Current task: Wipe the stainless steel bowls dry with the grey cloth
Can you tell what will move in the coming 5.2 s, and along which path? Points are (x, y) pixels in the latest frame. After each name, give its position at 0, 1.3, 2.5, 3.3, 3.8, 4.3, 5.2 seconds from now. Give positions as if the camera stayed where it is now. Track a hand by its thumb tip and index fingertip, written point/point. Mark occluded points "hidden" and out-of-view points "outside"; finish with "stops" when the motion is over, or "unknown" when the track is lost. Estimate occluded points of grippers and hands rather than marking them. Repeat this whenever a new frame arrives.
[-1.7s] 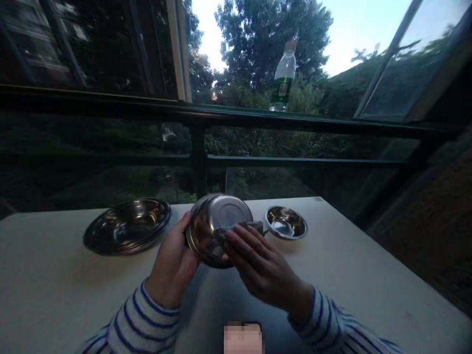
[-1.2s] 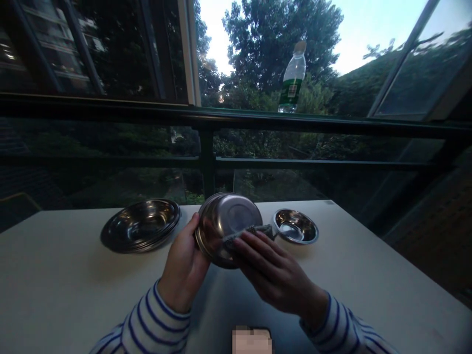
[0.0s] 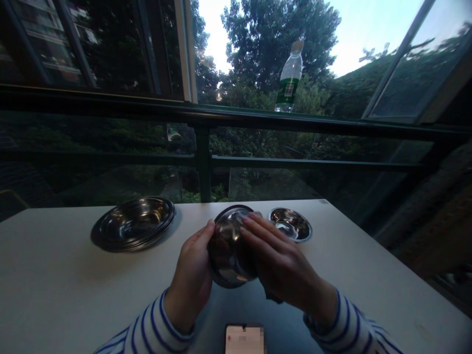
medium stainless steel bowl: (235, 246) (236, 246) (238, 237) (238, 238) (235, 242) (233, 239) (238, 250)
grey cloth: (264, 258) (266, 258) (247, 238) (252, 234) (256, 227) (283, 273) (270, 247)
left hand: (220, 225)/(229, 224) (217, 221)/(229, 223) (224, 221)/(234, 226) (223, 219)/(233, 222) (222, 216)/(232, 218) (214, 216)/(225, 214) (223, 221)/(233, 222)
right hand: (256, 255)/(238, 232) (256, 256)/(237, 235) (252, 271)/(228, 255) (254, 268)/(230, 257) (260, 261)/(238, 246) (271, 246)/(253, 227) (264, 250)/(244, 234)

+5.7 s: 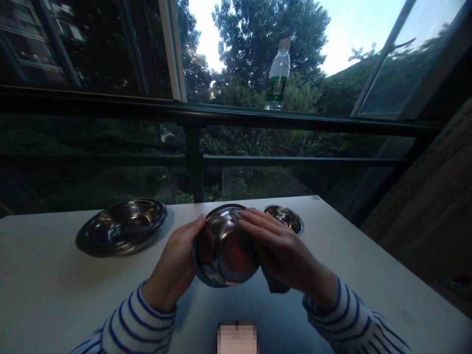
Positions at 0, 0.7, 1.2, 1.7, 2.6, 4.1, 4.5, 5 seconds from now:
medium stainless steel bowl: (226, 246) (227, 249) (221, 237) (229, 241) (217, 224) (215, 222) (227, 233) (225, 232)
grey cloth: (271, 270) (258, 246) (274, 270) (278, 269) (251, 246) (237, 234) stops
left hand: (213, 220)/(222, 221) (212, 223)/(218, 226) (199, 215)/(209, 212) (199, 215)/(212, 210) (187, 208)/(202, 198) (184, 210)/(197, 204) (204, 220)/(214, 218) (199, 218)/(209, 217)
right hand: (254, 245)/(233, 229) (247, 254)/(226, 239) (260, 234)/(241, 220) (264, 232)/(245, 216) (255, 249)/(234, 235) (231, 271)/(214, 260) (235, 267)/(212, 249) (230, 271)/(212, 256)

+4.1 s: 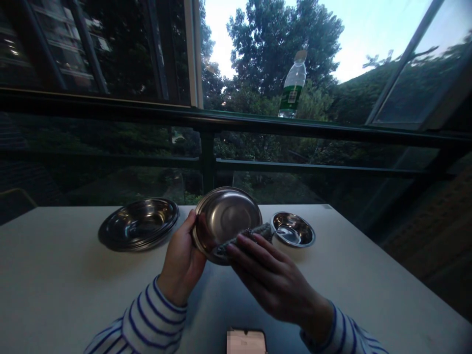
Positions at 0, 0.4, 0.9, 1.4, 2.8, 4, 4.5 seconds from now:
medium stainless steel bowl: (227, 225) (239, 236) (237, 235) (242, 246) (241, 247) (239, 250) (230, 235)
grey cloth: (249, 238) (252, 239) (251, 239) (267, 280) (272, 279) (254, 237) (250, 242)
left hand: (198, 212)/(210, 206) (217, 222)/(227, 221) (212, 219)/(222, 220) (227, 227)/(237, 229) (229, 224)/(238, 229) (225, 227)/(234, 231) (206, 219)/(220, 215)
right hand: (243, 275)/(227, 262) (247, 272)/(225, 251) (241, 275)/(224, 258) (262, 257)/(243, 234) (264, 259)/(243, 240) (249, 276)/(226, 261) (239, 280)/(222, 268)

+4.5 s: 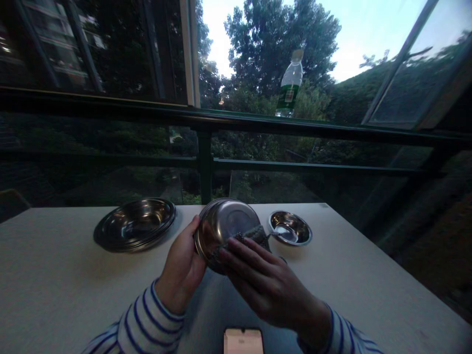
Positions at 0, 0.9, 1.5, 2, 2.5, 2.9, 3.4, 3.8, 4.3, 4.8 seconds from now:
medium stainless steel bowl: (228, 234) (223, 227) (223, 227) (223, 226) (232, 234) (235, 244) (235, 246) (234, 246) stops
grey cloth: (247, 241) (254, 231) (251, 262) (250, 271) (274, 276) (278, 279) (265, 264) (263, 254) (251, 235) (252, 244)
left hand: (204, 219)/(217, 215) (195, 214)/(207, 207) (194, 214)/(206, 205) (195, 213)/(208, 203) (205, 213)/(216, 208) (216, 220)/(228, 219) (217, 221)/(227, 222) (214, 220)/(227, 216) (213, 222)/(227, 220) (211, 221)/(224, 219)
right hand: (236, 279)/(219, 268) (250, 261)/(234, 247) (257, 257)/(242, 234) (260, 256)/(246, 230) (273, 238)/(259, 212) (272, 240)/(254, 216) (259, 253)/(242, 230) (254, 256)/(240, 235) (246, 267)/(231, 244) (248, 263)/(234, 239)

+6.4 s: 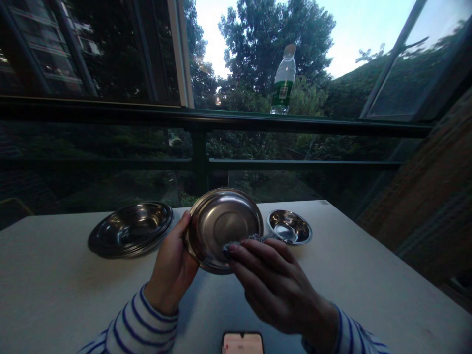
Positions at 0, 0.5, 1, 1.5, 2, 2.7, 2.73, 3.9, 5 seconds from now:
medium stainless steel bowl: (225, 230) (228, 232) (224, 232) (231, 238) (236, 244) (232, 240) (229, 239) (233, 243) (224, 231)
grey cloth: (249, 242) (247, 248) (245, 241) (254, 231) (251, 240) (254, 233) (257, 237) (249, 240) (250, 237)
left hand: (195, 216)/(209, 210) (193, 213)/(205, 207) (194, 216)/(206, 210) (203, 220)/(214, 216) (206, 222)/(221, 218) (204, 223)/(214, 219) (204, 223)/(214, 218) (207, 223)/(219, 218) (195, 215)/(210, 210)
right hand: (244, 284)/(226, 267) (244, 285)/(225, 270) (247, 276)/(230, 262) (251, 265)/(234, 249) (248, 269)/(229, 252) (252, 263)/(237, 244) (253, 262)/(238, 243) (240, 280)/(225, 250) (252, 270)/(234, 251)

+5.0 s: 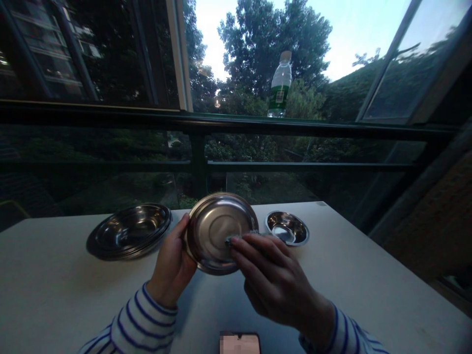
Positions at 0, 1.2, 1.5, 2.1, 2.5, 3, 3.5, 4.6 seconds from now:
medium stainless steel bowl: (222, 233) (221, 236) (221, 243) (222, 247) (221, 247) (224, 251) (223, 246) (228, 247)
grey cloth: (247, 238) (266, 234) (256, 233) (236, 239) (239, 233) (234, 241) (228, 243) (227, 239)
left hand: (194, 217)/(208, 212) (194, 219)/(206, 213) (198, 222)/(210, 218) (200, 223)/(211, 220) (201, 224)/(212, 220) (205, 226)/(215, 226) (203, 224)/(216, 223) (212, 224)/(230, 230)
right hand: (249, 271)/(232, 252) (278, 232)/(272, 214) (262, 241)/(262, 222) (239, 270)/(227, 244) (243, 260)/(234, 246) (240, 271)/(228, 242) (233, 285)/(217, 260) (237, 279)/(219, 259)

